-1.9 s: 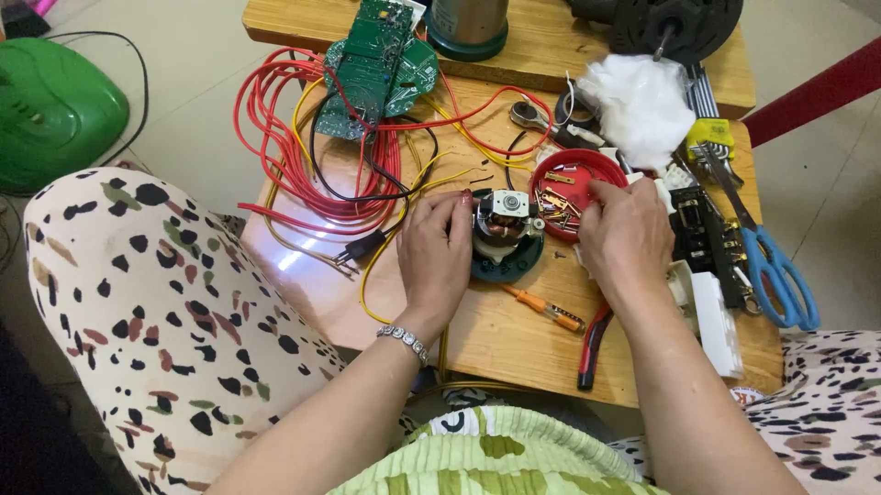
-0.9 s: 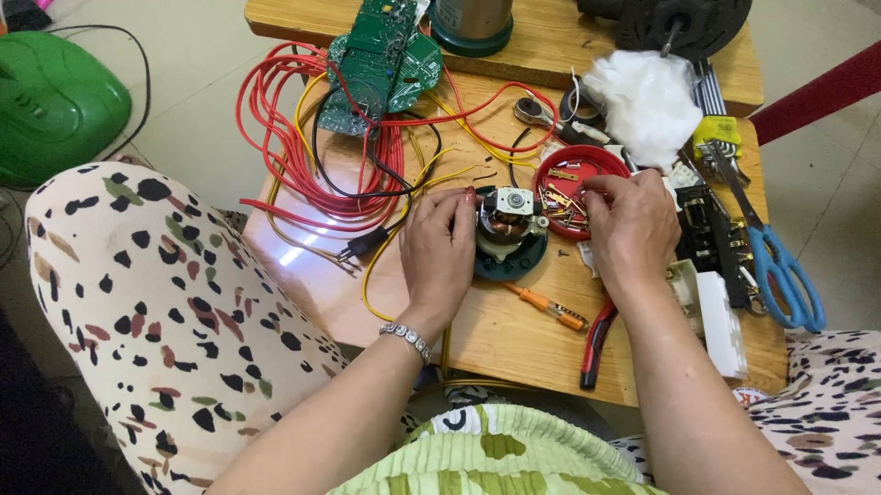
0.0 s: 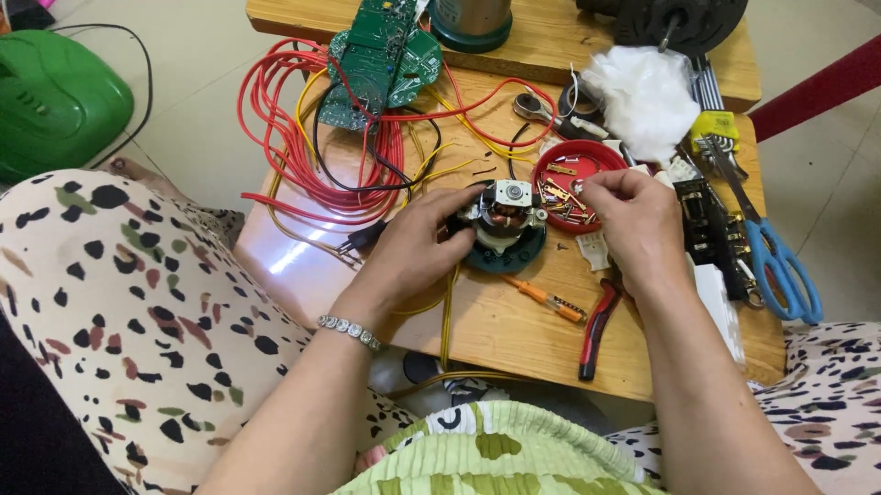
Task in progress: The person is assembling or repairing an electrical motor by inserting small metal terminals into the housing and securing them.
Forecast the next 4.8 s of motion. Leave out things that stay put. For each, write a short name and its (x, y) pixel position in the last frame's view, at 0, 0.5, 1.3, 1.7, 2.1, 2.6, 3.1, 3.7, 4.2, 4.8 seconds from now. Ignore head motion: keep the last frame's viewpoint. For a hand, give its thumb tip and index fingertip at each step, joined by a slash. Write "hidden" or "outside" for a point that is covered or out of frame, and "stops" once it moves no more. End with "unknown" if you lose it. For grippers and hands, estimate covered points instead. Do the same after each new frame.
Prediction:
small metal terminal: (577, 184) (562, 201) (493, 246) (494, 239) (527, 222) (537, 218) (541, 217) (547, 213) (549, 198) (541, 208)
left hand: (469, 240)/(484, 192) (481, 230)/(483, 192) (481, 241)/(485, 251) (476, 239)/(478, 248) (458, 206)/(455, 212) (464, 216)/(462, 213) (466, 223)/(464, 197) (462, 213)/(464, 194) (447, 205)/(457, 188) (441, 198)/(453, 192)
right hand: (582, 195)/(583, 189) (570, 211)/(570, 206) (508, 255)/(506, 247) (506, 245)/(501, 240) (538, 233)/(531, 227) (546, 227)/(542, 225) (548, 225)/(545, 220) (553, 222)/(551, 218) (560, 214)/(551, 197) (544, 229)/(543, 201)

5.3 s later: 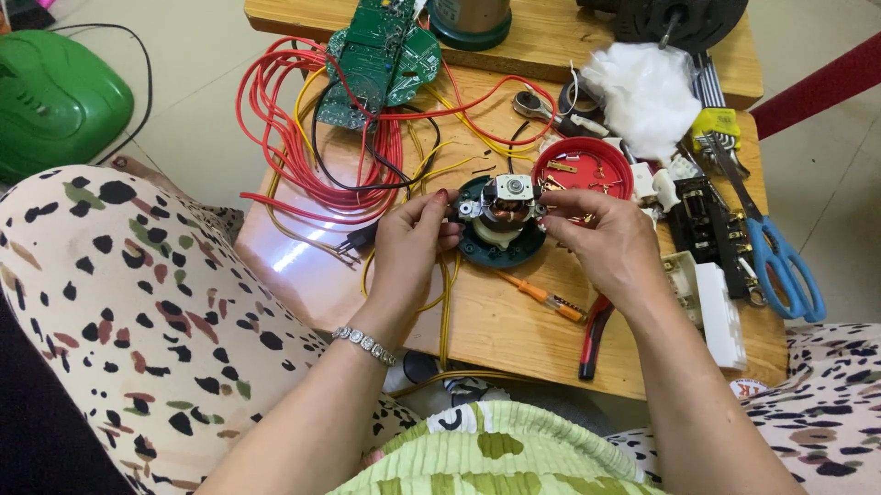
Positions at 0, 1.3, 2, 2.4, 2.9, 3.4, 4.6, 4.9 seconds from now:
right hand: (547, 228)/(547, 196) (560, 218)/(560, 203) (556, 220)/(550, 199) (554, 220)/(550, 199) (558, 219)/(554, 201) (564, 213)/(560, 191) (557, 210)/(553, 197) (553, 212)/(551, 199)

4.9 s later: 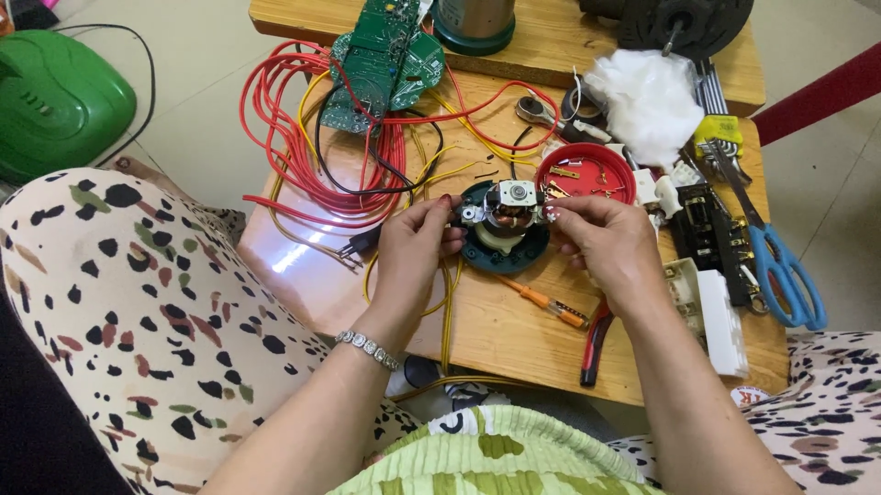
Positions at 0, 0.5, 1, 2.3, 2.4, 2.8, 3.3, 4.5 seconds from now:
small metal terminal: (546, 206) (549, 205) (585, 242) (580, 198) (580, 199) (605, 183) (563, 200) (598, 197)
right hand: (556, 217)/(554, 204) (558, 216)/(559, 205) (596, 253)/(594, 251) (586, 198)/(584, 198) (586, 199)/(587, 197) (611, 189)/(607, 177) (566, 207)/(562, 196) (600, 210)/(599, 202)

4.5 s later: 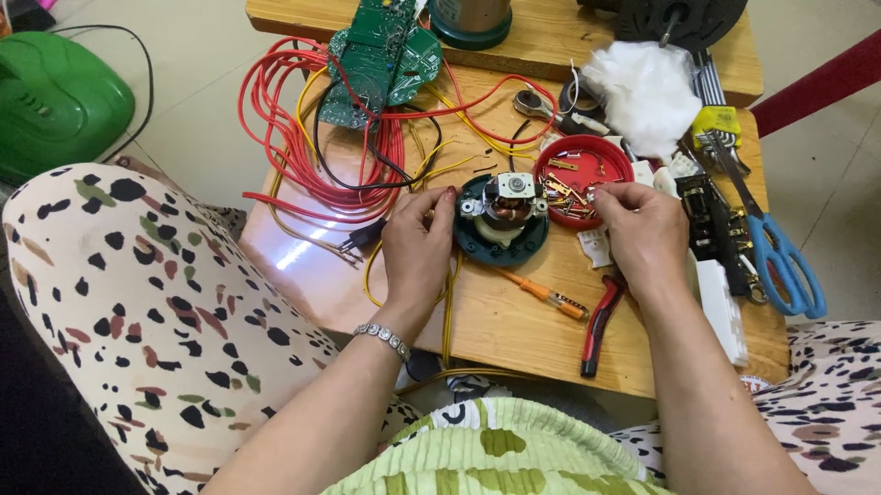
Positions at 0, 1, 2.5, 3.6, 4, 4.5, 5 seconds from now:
small metal terminal: (596, 190) (551, 196) (548, 197) (543, 198) stops
right hand: (598, 202)/(597, 195) (551, 199)/(552, 200) (542, 203)/(547, 194) (549, 211)/(542, 188) (546, 212)/(542, 191) (545, 214)/(545, 188) (552, 216)/(546, 188)

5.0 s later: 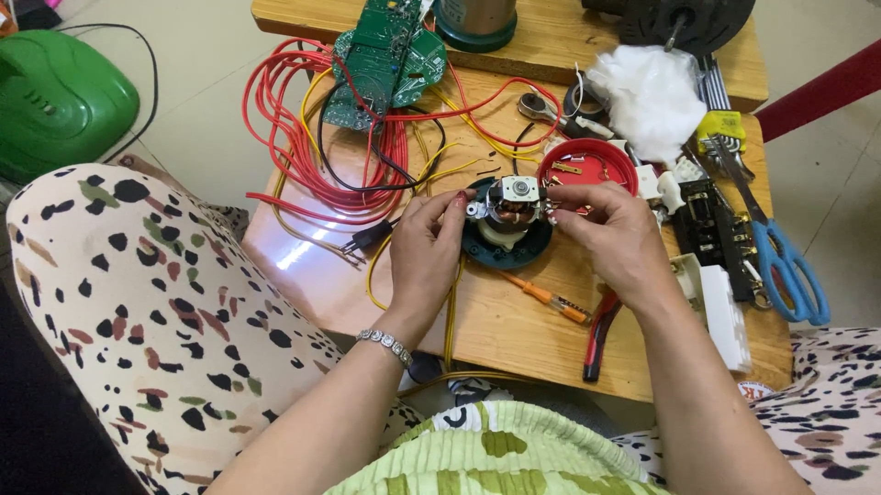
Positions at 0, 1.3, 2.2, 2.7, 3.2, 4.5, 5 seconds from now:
small metal terminal: (546, 203) (547, 205) (547, 203) (548, 202) (603, 199) (616, 189) (630, 201)
right hand: (557, 218)/(552, 190) (545, 220)/(551, 193) (550, 214)/(549, 195) (548, 214)/(552, 196) (615, 214)/(612, 200) (629, 207)/(619, 189) (645, 213)/(640, 204)

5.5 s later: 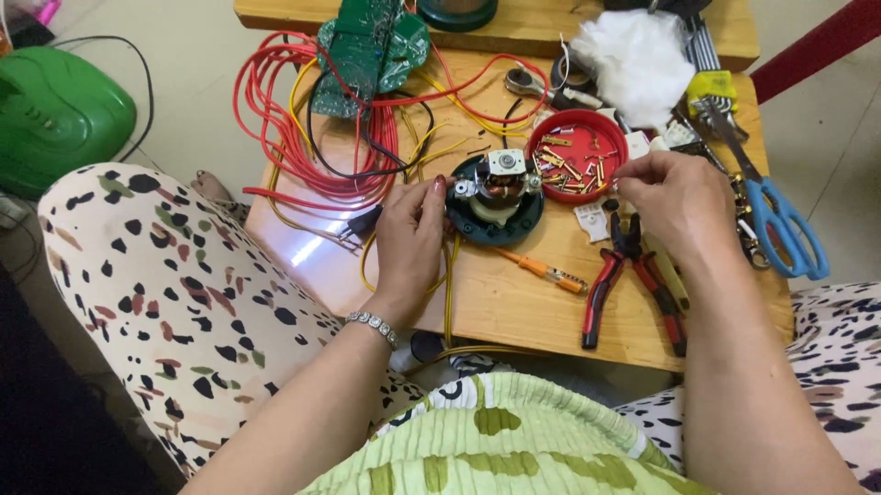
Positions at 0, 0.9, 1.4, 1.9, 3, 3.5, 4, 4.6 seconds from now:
small metal terminal: (614, 179) (569, 203) (591, 170) (543, 173) (530, 163) hidden hidden hidden
right hand: (628, 189)/(623, 185) (578, 211)/(578, 204) (597, 182)/(593, 174) (553, 182)/(547, 175) (543, 178)/(530, 166) (557, 173)/(548, 157) (588, 158)/(568, 143) (598, 176)/(558, 166)

